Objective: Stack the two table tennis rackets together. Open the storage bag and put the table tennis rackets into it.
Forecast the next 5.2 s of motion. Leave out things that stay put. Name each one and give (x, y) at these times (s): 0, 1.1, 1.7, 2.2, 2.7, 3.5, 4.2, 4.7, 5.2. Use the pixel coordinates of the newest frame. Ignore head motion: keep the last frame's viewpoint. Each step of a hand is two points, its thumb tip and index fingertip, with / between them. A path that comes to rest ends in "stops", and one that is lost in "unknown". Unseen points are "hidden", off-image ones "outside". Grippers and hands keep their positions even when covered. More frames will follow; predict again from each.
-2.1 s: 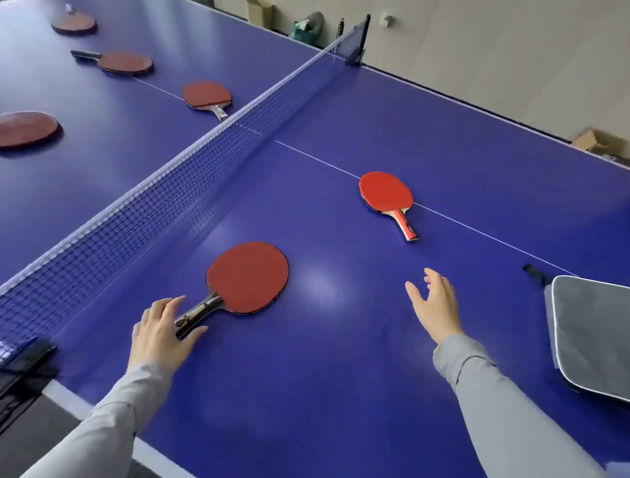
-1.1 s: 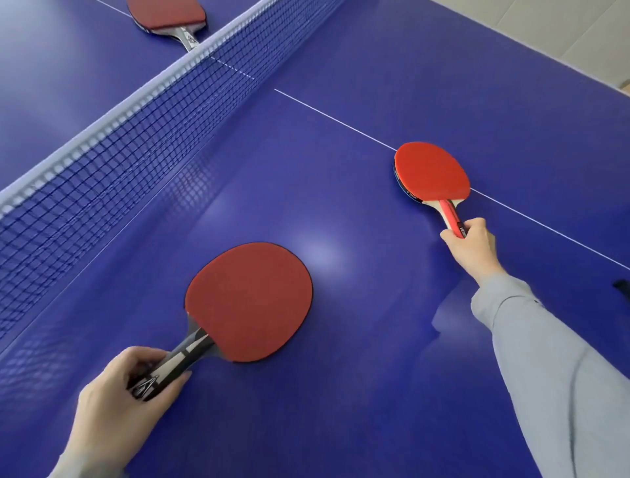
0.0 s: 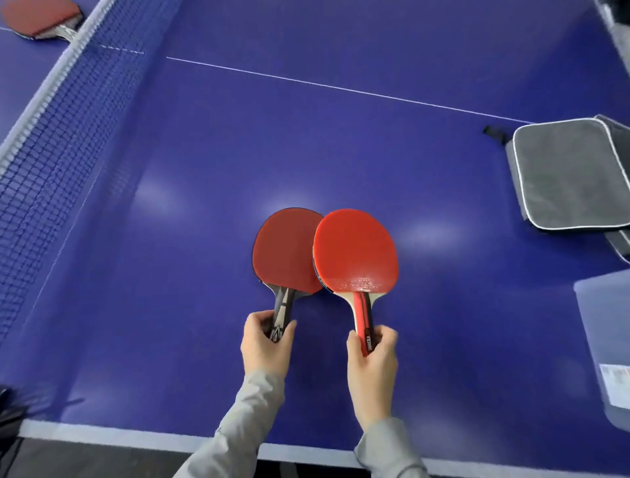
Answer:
dark red racket with black handle: (287, 258) (252, 266) (226, 266) (50, 287) (104, 331) stops
bright red racket with red-striped handle: (356, 260) (296, 255) (279, 251) (131, 266) (121, 280) (119, 270) stops
left hand: (293, 321)/(278, 316) (272, 304)/(285, 315) (258, 314)/(259, 315) (101, 347)/(102, 337) (92, 359)/(89, 347) (165, 360)/(159, 332) (483, 402)/(472, 335) outside outside
right hand: (353, 333)/(366, 334) (274, 327)/(294, 323) (319, 373)/(347, 333) (322, 372)/(346, 338) (323, 369)/(348, 335) (329, 379)/(360, 345) (580, 457)/(622, 420) outside outside

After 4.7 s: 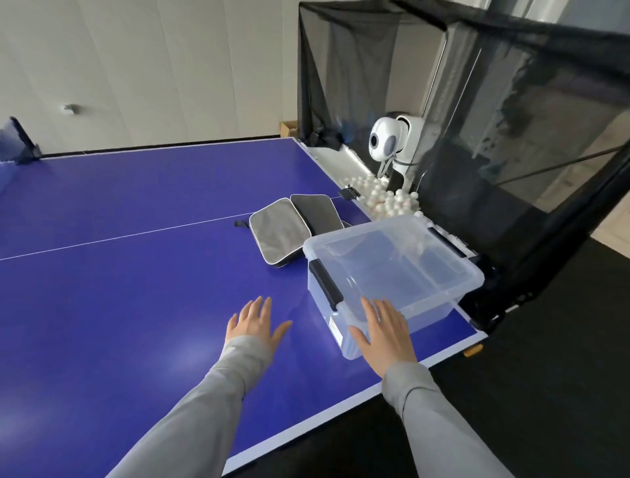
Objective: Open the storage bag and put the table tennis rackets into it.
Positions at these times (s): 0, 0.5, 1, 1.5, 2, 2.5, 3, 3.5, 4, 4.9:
gray zippered racket bag with white piping: (279, 232) (279, 232) (279, 232) (279, 231) (291, 198) (255, 237) (94, 323) (41, 357) (28, 370) (16, 362)
left hand: (288, 317)/(267, 291) (318, 248)/(295, 241) (320, 242)/(305, 244) (319, 240)/(305, 243) (312, 237)/(299, 237) (209, 229)/(196, 233) (64, 307)/(39, 296) (15, 345)/(12, 314) (1, 355)/outside outside
right hand: (353, 322)/(363, 293) (356, 248)/(364, 233) (311, 214)/(318, 209) (298, 221)/(308, 217) (311, 188)/(315, 185) (284, 223)/(289, 214) (105, 247)/(110, 232) outside/(1, 290) (28, 277)/(20, 276) (94, 279)/(86, 280)

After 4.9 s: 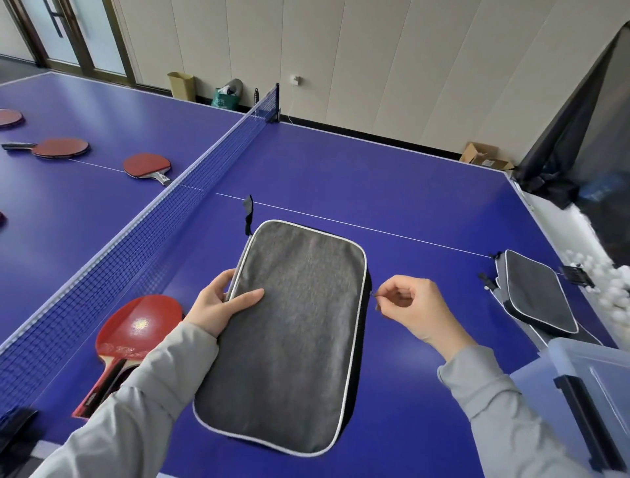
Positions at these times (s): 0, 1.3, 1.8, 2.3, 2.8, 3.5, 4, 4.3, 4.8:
gray zippered racket bag with white piping: (285, 335) (296, 290) (297, 312) (334, 341) (357, 358) (322, 373) (317, 372) stops
left hand: (269, 293)/(259, 273) (265, 280)/(235, 288) (264, 294)/(245, 292) (327, 324)/(287, 300) (355, 352)/(346, 325) (265, 353)/(246, 330) (290, 366)/(277, 343) (289, 368)/(280, 336) (146, 378)/(128, 358)
right hand: (378, 301)/(376, 302) (320, 382)/(318, 387) (398, 342)/(396, 341) (379, 344)/(371, 333) (370, 372)/(372, 354) (390, 394)/(405, 379) (348, 379)/(363, 359) (345, 377)/(362, 362) (338, 393)/(358, 394)

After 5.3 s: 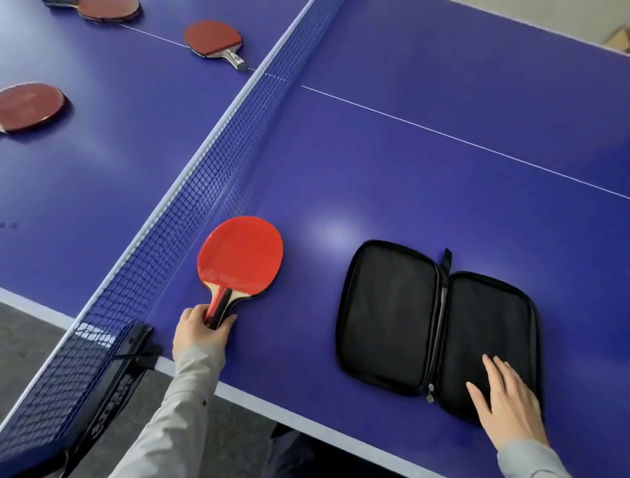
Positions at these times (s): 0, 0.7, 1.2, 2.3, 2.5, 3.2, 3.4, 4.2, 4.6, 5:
bright red racket with red-striped handle: (238, 262) (260, 252) (433, 288) (486, 321) stops
gray zippered racket bag with white piping: (438, 327) (438, 327) (438, 327) (438, 327) (438, 327) (438, 327) (438, 327) (438, 327) (438, 327) (457, 333)
left hand: (234, 314)/(218, 317) (253, 311)/(244, 319) (426, 352)/(420, 357) (504, 388)/(479, 379) (504, 369)/(469, 360) (481, 345)/(459, 313) (475, 344)/(459, 311) (466, 341)/(453, 310) (358, 324)/(332, 311) (380, 349)/(384, 320)
right hand: (470, 376)/(488, 376) (500, 384)/(518, 381) (560, 395)/(553, 397) (564, 406)/(552, 399) (552, 376)/(553, 355) (528, 349)/(539, 326) (526, 348)/(540, 328) (530, 349)/(545, 330) (532, 400)/(540, 388) (525, 406)/(535, 389)

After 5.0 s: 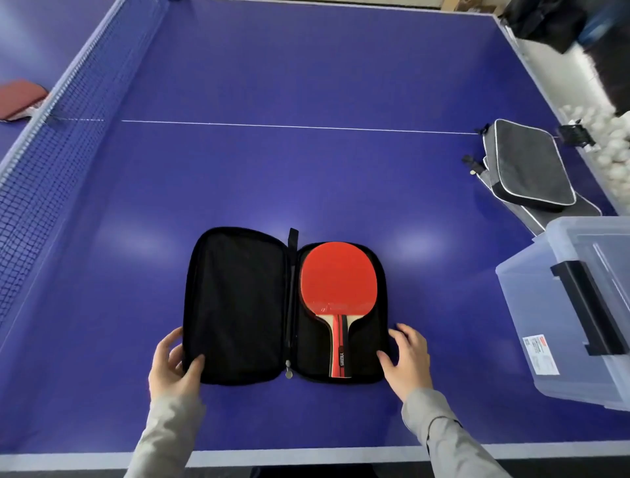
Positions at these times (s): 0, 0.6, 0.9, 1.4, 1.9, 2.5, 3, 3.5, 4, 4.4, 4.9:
gray zippered racket bag with white piping: (286, 309) (336, 297) (342, 309) (345, 309) (353, 311) (333, 283) (306, 241) (295, 242) (315, 258) (324, 265) (329, 314)
left hand: (201, 355)/(193, 327) (380, 375)/(366, 333) (307, 319)/(282, 305) (322, 299)/(301, 299) (334, 304)/(314, 299) (314, 286)/(293, 285) (293, 251)/(268, 263) (280, 251)/(252, 263) (290, 263)/(270, 261) (294, 274)/(280, 250) (301, 322)/(291, 270)
right hand: (379, 349)/(388, 329) (357, 304)/(374, 287) (377, 315)/(388, 301) (384, 311)/(393, 296) (393, 308)/(398, 295) (411, 302)/(419, 294) (326, 326)/(338, 329) (342, 331)/(343, 342) (418, 291)/(424, 299) (408, 273)/(411, 276) (421, 251)/(421, 249)

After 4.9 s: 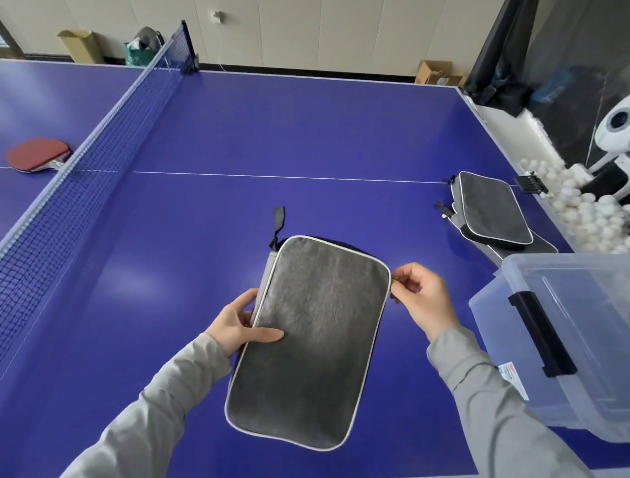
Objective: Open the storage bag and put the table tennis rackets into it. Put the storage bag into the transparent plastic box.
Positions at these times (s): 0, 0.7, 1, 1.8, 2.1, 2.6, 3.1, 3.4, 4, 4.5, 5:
gray zippered racket bag with white piping: (311, 339) (266, 359) (260, 354) (168, 350) (99, 364) (79, 368) (88, 369) (89, 356) (89, 356) hidden hidden
left hand: (286, 343)/(280, 301) (253, 352)/(258, 305) (250, 349)/(256, 303) (155, 355)/(155, 325) (84, 363)/(76, 340) (65, 367)/(57, 353) (67, 367)/(52, 361) (102, 354)/(80, 331) (310, 333)/(301, 296) (546, 367)/(519, 314) outside
right hand: (391, 284)/(391, 282) (337, 284)/(336, 283) (316, 268)/(312, 269) (286, 326)/(294, 296) (279, 369)/(301, 328) (276, 386)/(299, 342) (276, 386)/(299, 341) (277, 384)/(299, 340) (363, 356)/(390, 322) (602, 429)/outside outside

